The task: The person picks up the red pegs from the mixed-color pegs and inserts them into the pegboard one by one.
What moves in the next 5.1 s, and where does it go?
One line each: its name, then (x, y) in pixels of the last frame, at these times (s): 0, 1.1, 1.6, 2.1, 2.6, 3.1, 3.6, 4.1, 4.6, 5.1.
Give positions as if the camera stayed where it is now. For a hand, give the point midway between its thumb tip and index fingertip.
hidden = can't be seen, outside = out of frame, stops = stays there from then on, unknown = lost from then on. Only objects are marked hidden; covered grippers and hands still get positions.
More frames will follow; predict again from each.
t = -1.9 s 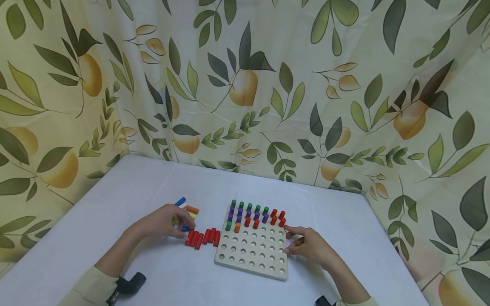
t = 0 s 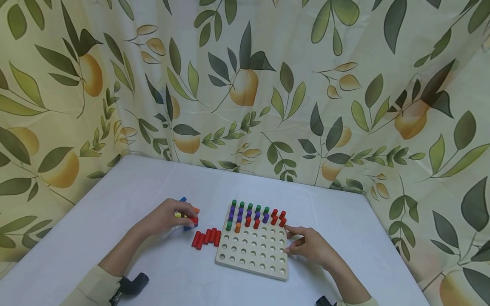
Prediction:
red peg: (194, 221) (210, 209) (225, 205) (239, 206) (256, 208) (266, 212) (267, 216) (267, 217) stops
left hand: (205, 222) (222, 214) (236, 208) (251, 209) (266, 212) (277, 216) (278, 220) stops

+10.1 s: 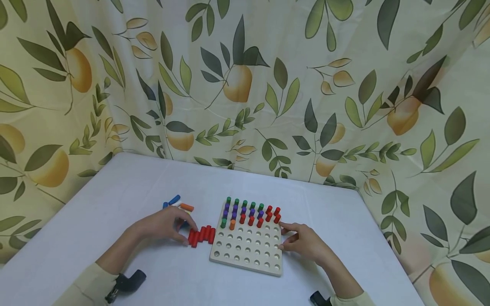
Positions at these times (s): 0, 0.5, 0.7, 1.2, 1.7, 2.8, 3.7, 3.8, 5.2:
red peg: (191, 237) (193, 230) (192, 230) (190, 232) (188, 233) (201, 214) (228, 207) (230, 208) (261, 211)
left hand: (203, 237) (205, 231) (204, 232) (201, 235) (199, 235) (212, 216) (239, 210) (241, 210) (272, 214)

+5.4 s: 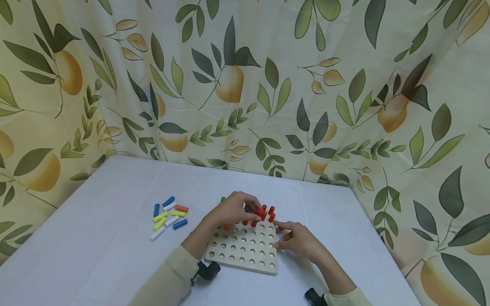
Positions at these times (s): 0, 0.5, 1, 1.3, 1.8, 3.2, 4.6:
red peg: (260, 212) (265, 213) (265, 214) (265, 217) (264, 219) (265, 221) (263, 224)

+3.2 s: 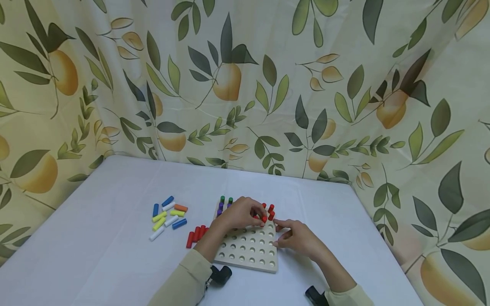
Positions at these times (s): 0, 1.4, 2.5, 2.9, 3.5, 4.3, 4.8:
red peg: (190, 240) (190, 240) (190, 240) (190, 240) (189, 241) (191, 231) (190, 228)
left hand: (274, 221) (262, 216) (213, 210) (203, 219) (202, 231) stops

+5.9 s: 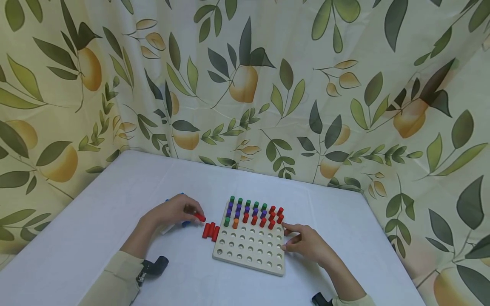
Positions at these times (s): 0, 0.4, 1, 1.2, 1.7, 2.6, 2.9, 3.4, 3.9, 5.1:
red peg: (200, 217) (201, 207) (202, 205) (203, 205) (211, 203) (243, 202) (255, 205) (272, 209) (278, 211) (283, 217)
left hand: (210, 220) (210, 209) (212, 208) (214, 208) (221, 206) (253, 206) (266, 209) (280, 213) (287, 215) (293, 221)

